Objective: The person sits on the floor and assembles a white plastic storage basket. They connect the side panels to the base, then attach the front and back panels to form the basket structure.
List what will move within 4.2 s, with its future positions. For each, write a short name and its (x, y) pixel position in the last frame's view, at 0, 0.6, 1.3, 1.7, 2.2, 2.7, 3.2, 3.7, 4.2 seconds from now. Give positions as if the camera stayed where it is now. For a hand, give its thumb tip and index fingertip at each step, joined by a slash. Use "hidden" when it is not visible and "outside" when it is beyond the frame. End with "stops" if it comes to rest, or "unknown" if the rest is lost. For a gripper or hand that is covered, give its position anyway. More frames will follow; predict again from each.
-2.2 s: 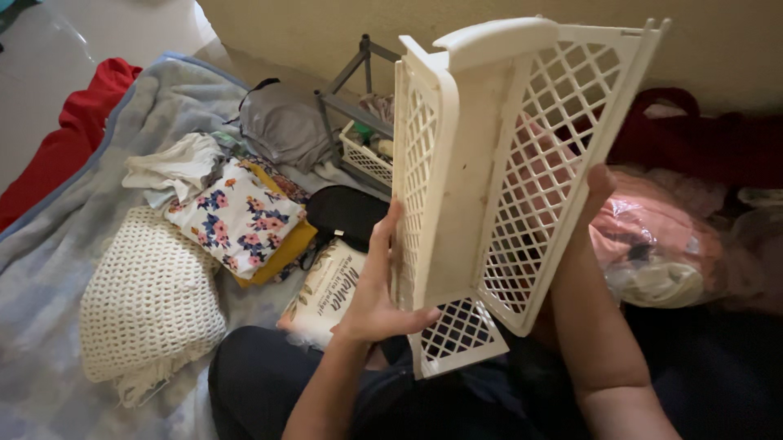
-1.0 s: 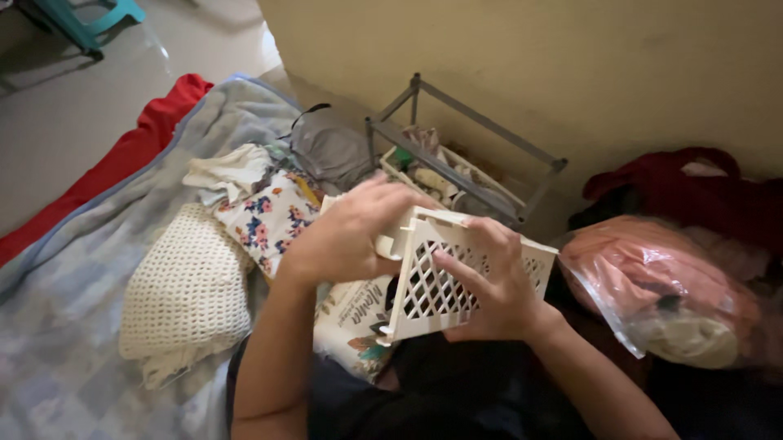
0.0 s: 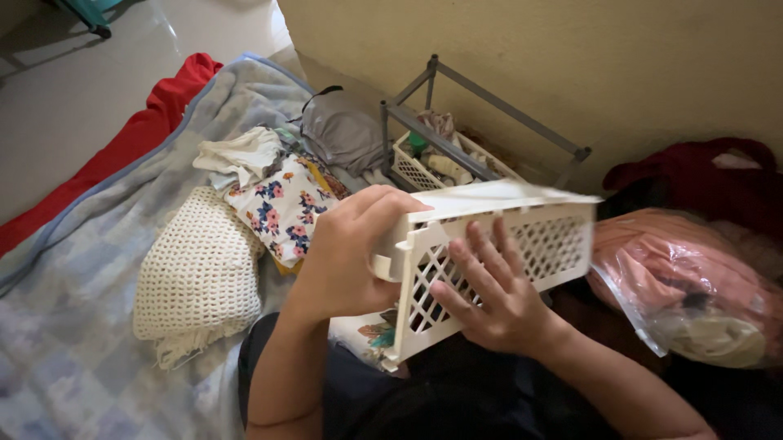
white plastic basket body: (471, 203) (457, 186) (434, 186) (440, 186) (429, 185) (400, 198) (313, 255) (341, 247) (370, 205)
white lattice side panel: (499, 269) (512, 242) (504, 233) (511, 227) (504, 219) (477, 216) (395, 268) (417, 271) (426, 242)
left hand: (426, 267)/(422, 209) (411, 259)/(415, 204) (425, 256)/(425, 201) (422, 258)/(421, 203) (417, 246)/(411, 198) (401, 246)/(377, 210) (358, 334)/(310, 275) (360, 328)/(329, 277) (363, 305)/(324, 262)
right hand: (441, 303)/(433, 285) (467, 289)/(445, 281) (461, 282)/(452, 254) (463, 290)/(441, 261) (461, 280)/(436, 246) (439, 279)/(412, 249) (388, 328)/(357, 308) (401, 342)/(364, 316) (388, 331)/(358, 301)

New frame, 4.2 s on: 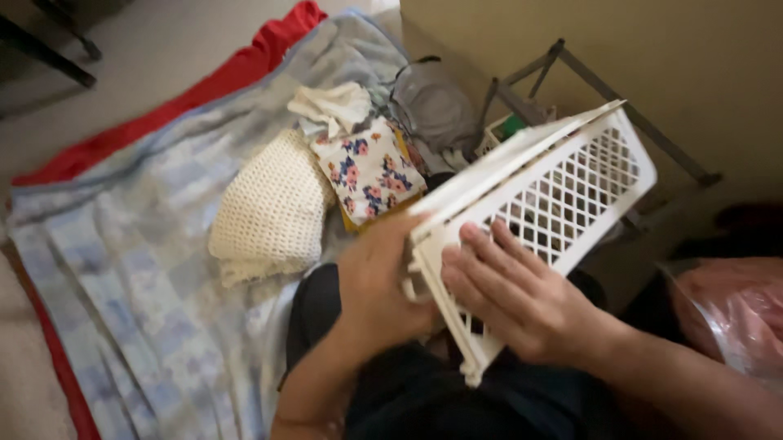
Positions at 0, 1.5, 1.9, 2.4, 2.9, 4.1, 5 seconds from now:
white plastic basket body: (489, 174) (500, 139) (521, 149) (515, 199) (490, 211) (521, 214) (538, 195)
white lattice side panel: (541, 226) (557, 156) (572, 191) (600, 198) (545, 229) (523, 217) (553, 187)
left hand: (456, 274)/(430, 221) (424, 230)/(400, 206) (442, 222)/(425, 206) (481, 206)/(480, 178) (494, 156)/(500, 146) (501, 153)/(512, 131) (497, 154)/(515, 139)
right hand: (474, 307)/(454, 269) (481, 279)/(480, 200) (532, 185)/(596, 155) (613, 201)/(636, 179) (575, 192)/(588, 170) (547, 184)/(608, 145) (583, 140)/(633, 95)

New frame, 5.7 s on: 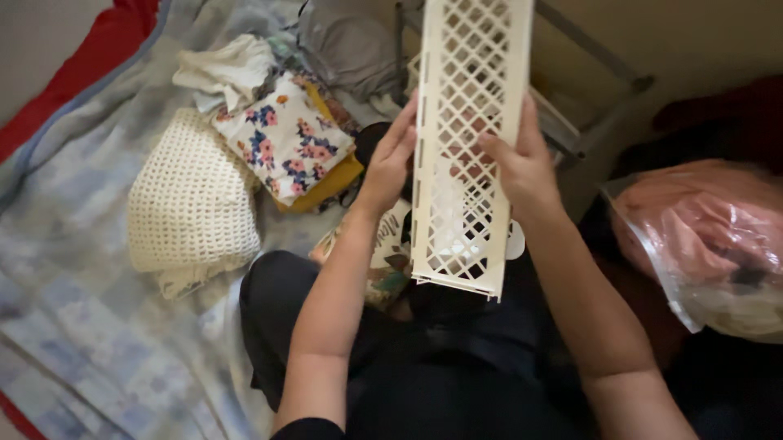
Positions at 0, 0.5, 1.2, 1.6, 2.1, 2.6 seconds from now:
white plastic basket body: (462, 153) (463, 138) (467, 135) (472, 136) (461, 127) (462, 113)
white lattice side panel: (470, 134) (463, 123) (470, 122) (482, 119) (466, 114) (465, 103)
left hand: (416, 128)/(422, 93) (410, 118)/(416, 90) (414, 114)/(423, 87) (405, 104)/(426, 100) (432, 130)/(420, 92) (410, 110)/(409, 80)
right hand: (480, 141)/(509, 82) (474, 130)/(495, 74) (485, 126)/(507, 66) (489, 188)/(474, 155) (473, 182)/(469, 127) (467, 175)/(470, 126)

